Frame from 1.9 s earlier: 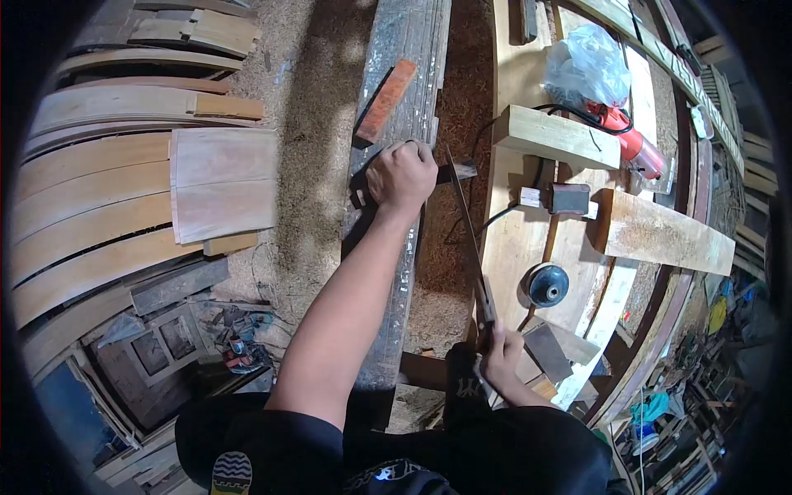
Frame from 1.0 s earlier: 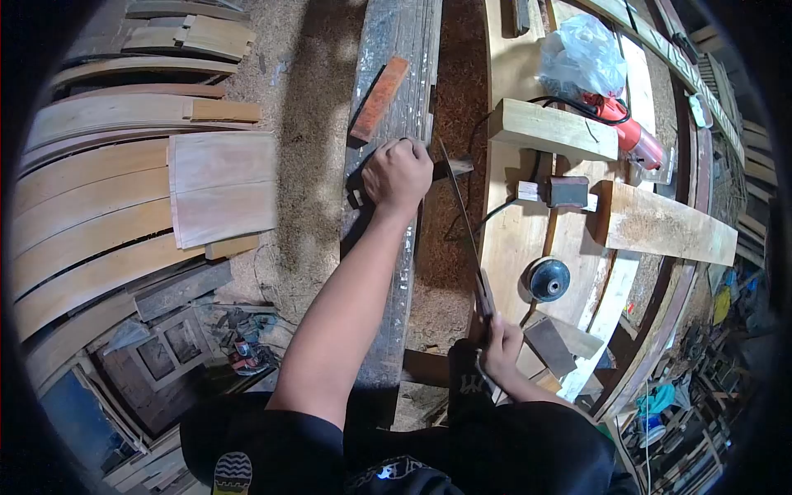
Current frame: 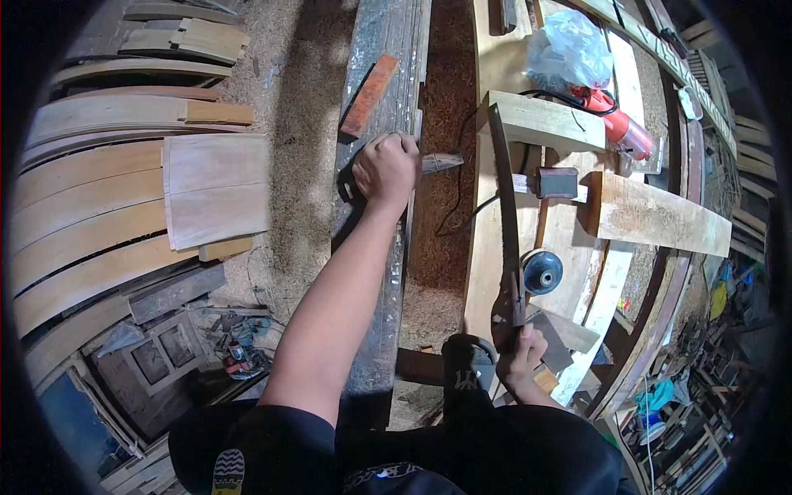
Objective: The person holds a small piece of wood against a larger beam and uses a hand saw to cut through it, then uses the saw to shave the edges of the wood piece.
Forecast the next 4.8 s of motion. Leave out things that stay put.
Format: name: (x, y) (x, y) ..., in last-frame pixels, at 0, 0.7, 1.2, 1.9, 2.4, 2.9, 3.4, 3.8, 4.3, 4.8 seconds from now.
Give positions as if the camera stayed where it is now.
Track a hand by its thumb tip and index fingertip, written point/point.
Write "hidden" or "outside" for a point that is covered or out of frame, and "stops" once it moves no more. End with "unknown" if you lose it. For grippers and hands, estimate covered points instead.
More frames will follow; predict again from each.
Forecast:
hand saw with wooden handle: (510, 235) (553, 251) (548, 255) (477, 253) (465, 248) (463, 253) (461, 261) (461, 255) (458, 243) (463, 254)
small dark wood strip: (412, 167) (405, 177) (407, 172) (397, 183) (399, 182) stops
left hand: (401, 132)/(401, 145) (421, 189)/(414, 167) (420, 180)/(418, 166) (409, 185)/(402, 164) (404, 184)/(397, 169) stops
right hand: (528, 322)/(505, 343) (560, 326)/(527, 345) (554, 329)/(523, 345) (497, 304)/(485, 326) (489, 300)/(480, 323) (488, 308)/(478, 334) (480, 325)/(471, 348) (481, 316)/(489, 296) (474, 300)/(476, 271) (485, 317)/(487, 289)

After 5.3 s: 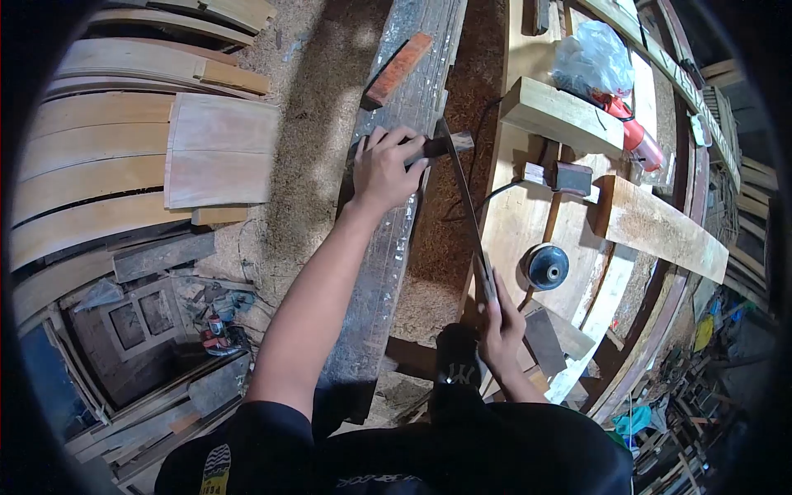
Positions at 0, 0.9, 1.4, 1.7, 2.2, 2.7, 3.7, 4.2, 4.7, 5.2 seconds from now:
hand saw with wooden handle: (474, 230) (474, 218) (473, 229) (462, 183) (467, 194) (479, 228) (477, 223) (476, 222) (468, 170) (475, 204)
right hand: (493, 296)/(492, 271) (491, 277)/(496, 247) (490, 297)/(495, 269) (481, 238)/(480, 215) (485, 249)/(487, 223) (504, 294)/(507, 266) (501, 286)/(505, 259) (496, 282)/(499, 255) (487, 221)/(488, 196) (496, 270)/(503, 243)

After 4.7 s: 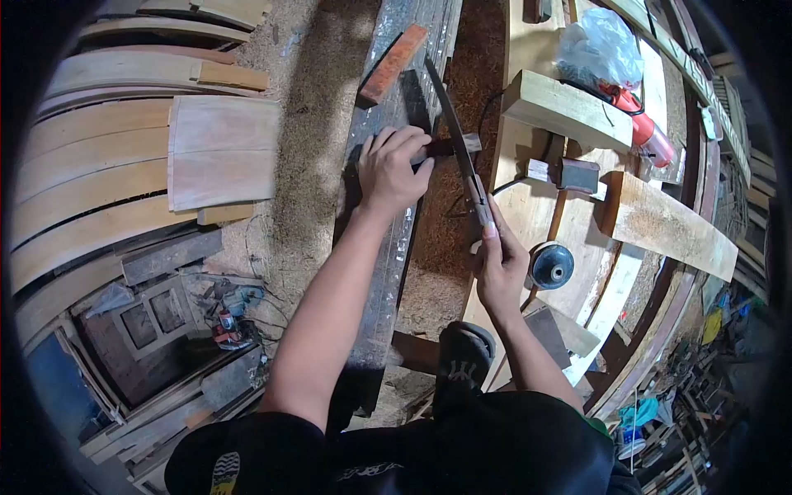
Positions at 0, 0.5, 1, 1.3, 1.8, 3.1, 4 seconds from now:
hand saw with wooden handle: (468, 171) (475, 204) (477, 208) (478, 215) (479, 211) (479, 217) (474, 202)
right hand: (487, 224)/(489, 197) (497, 273)/(505, 245) (497, 272)/(502, 247) (495, 281)/(498, 256) (502, 281)/(504, 255) (495, 288)/(498, 262) (492, 272)/(494, 246)

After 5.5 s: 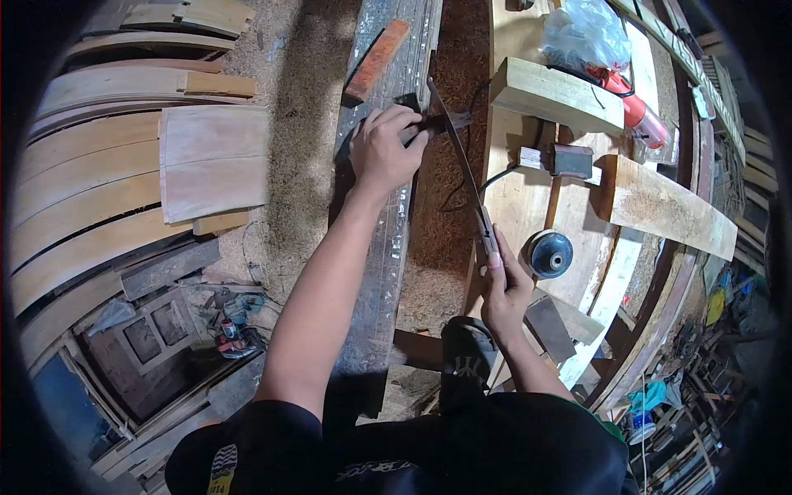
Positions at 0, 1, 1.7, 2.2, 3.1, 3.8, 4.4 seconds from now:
hand saw with wooden handle: (473, 191) (480, 203) (494, 210) (545, 228) (516, 251) (509, 254) (471, 231)
small dark wood strip: (420, 126) (421, 129) (424, 126) (426, 131) (403, 152) (408, 167) (408, 159)
left hand: (421, 129)/(417, 116) (426, 131)/(421, 118) (427, 131)/(423, 114) (433, 136)/(424, 117) (407, 154)/(406, 141) (416, 173)/(410, 151) (414, 164)/(412, 148)
right hand: (492, 254)/(495, 228) (507, 274)/(506, 248) (531, 275)/(525, 247) (592, 297)/(580, 258) (546, 303)/(540, 270) (536, 305)/(533, 273) (487, 288)/(494, 260)

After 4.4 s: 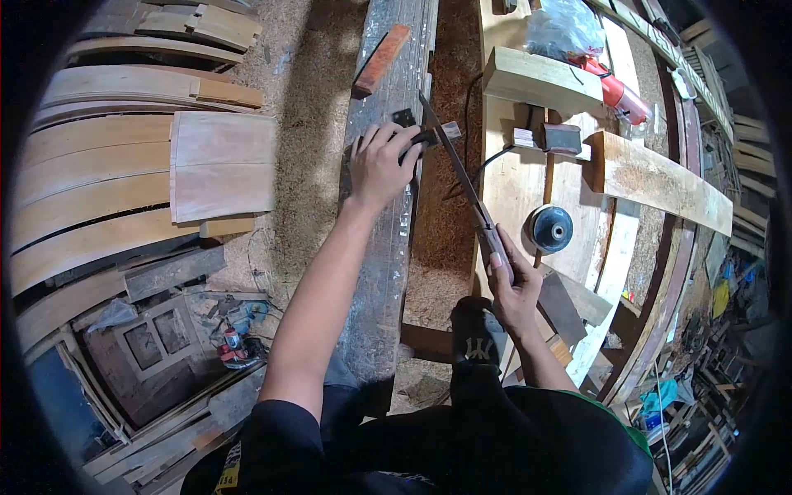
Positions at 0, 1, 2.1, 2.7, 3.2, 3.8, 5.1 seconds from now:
hand saw with wooden handle: (474, 200) (458, 188) (460, 186) (460, 188) (446, 164) (439, 153) (460, 178)
left hand: (418, 143)/(416, 129) (403, 133)/(398, 118) (402, 131)/(398, 118) (404, 136)/(400, 122) (406, 136)/(402, 122) (405, 137)/(402, 122) (405, 130)/(401, 116)
right hand: (493, 253)/(498, 228) (484, 248)/(489, 219) (487, 241)/(488, 217) (483, 245)/(485, 220) (467, 210)/(470, 187) (460, 203)/(463, 178) (486, 234)/(488, 209)

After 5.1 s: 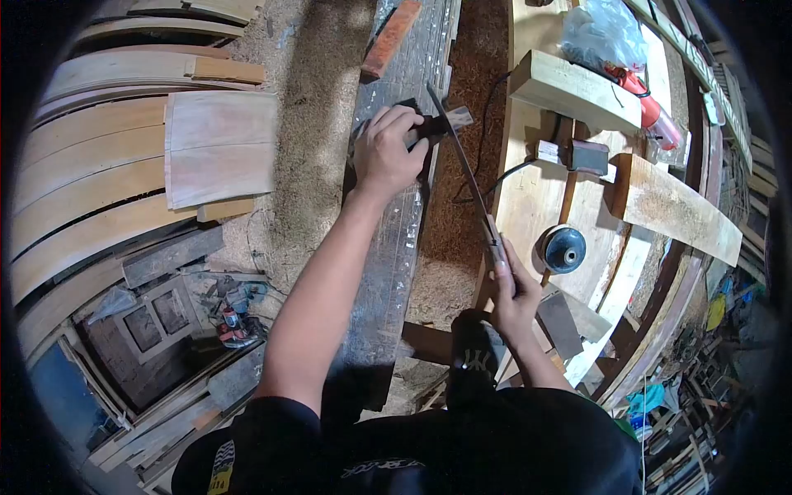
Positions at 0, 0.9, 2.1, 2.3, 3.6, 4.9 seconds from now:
hand saw with wooden handle: (476, 196) (481, 203) (525, 219) (528, 211) (489, 223) (485, 212)
left hand: (420, 134)/(416, 118) (423, 134)/(420, 120) (435, 132)/(424, 120) (434, 134)/(423, 118) (428, 148)/(419, 132) (422, 149)/(418, 133)
right hand: (498, 260)/(504, 232) (508, 273)/(510, 248) (557, 269)/(554, 228) (565, 283)/(563, 240) (507, 284)/(514, 249) (505, 283)/(512, 251)

